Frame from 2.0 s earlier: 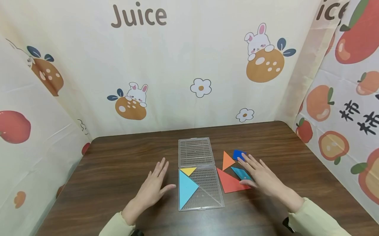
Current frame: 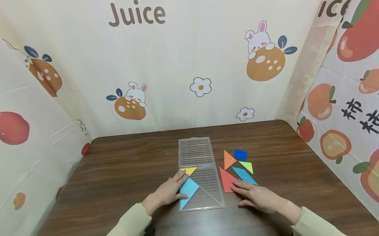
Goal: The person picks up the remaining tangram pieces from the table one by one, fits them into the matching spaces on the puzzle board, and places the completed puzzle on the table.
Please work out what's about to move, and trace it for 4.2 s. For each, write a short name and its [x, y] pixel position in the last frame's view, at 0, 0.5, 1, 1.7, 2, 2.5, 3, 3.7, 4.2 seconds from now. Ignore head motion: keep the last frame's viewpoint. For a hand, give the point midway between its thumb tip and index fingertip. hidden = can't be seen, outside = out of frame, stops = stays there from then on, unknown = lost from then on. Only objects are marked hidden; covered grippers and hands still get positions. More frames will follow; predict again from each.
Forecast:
large red triangle: [229, 183] [231, 184] [233, 185] [233, 187] stops

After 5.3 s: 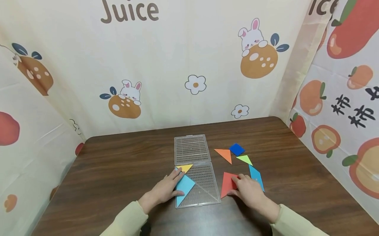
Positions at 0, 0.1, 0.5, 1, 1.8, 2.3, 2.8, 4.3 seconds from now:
large red triangle: [230, 183] [230, 183] [230, 182] [230, 182] [230, 183] [232, 183] [233, 181] [221, 181]
right hand: [232, 191] [233, 188] [235, 182] [234, 182] [235, 182] [236, 181] [238, 177] [229, 178]

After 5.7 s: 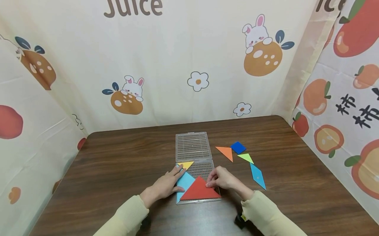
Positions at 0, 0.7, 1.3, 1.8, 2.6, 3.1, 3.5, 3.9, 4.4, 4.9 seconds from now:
right hand: [207, 187] [206, 189] [205, 190] [205, 190] [205, 191] [207, 191] [216, 185] [230, 181] [247, 179] [256, 174]

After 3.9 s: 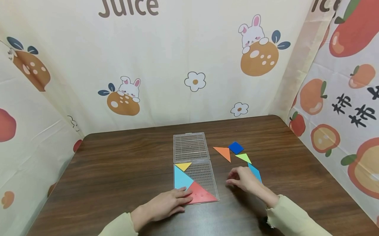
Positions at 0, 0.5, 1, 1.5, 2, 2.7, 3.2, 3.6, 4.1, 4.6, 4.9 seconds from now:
blue parallelogram: [255, 173] [255, 173] [254, 175] [254, 175] [254, 175] [253, 176] [251, 175] [247, 175] [238, 175] [229, 176] [225, 177]
right hand: [228, 182] [245, 180] [254, 174] [254, 173] [253, 174] [254, 173] [253, 171] [250, 169] [240, 168] [232, 169] [227, 170]

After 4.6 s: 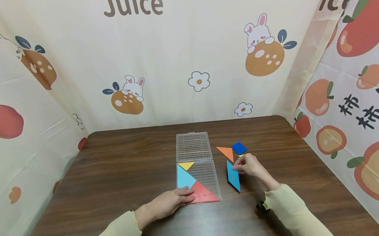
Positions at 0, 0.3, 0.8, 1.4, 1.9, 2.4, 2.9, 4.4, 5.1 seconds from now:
blue parallelogram: [233, 176] [229, 178] [220, 179] [214, 180] [212, 181] stops
right hand: [235, 170] [230, 171] [221, 172] [215, 173] [213, 175] [213, 177] [213, 177] [211, 183] [213, 188]

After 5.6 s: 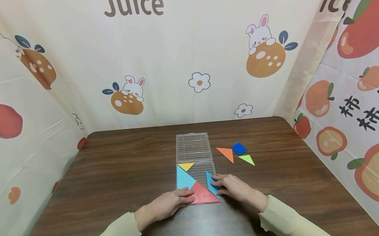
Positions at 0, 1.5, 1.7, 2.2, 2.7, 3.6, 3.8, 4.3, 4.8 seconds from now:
right hand: [214, 189] [235, 156] [238, 152] [241, 149] [241, 149] [242, 151] [242, 151] [244, 148] [242, 145]

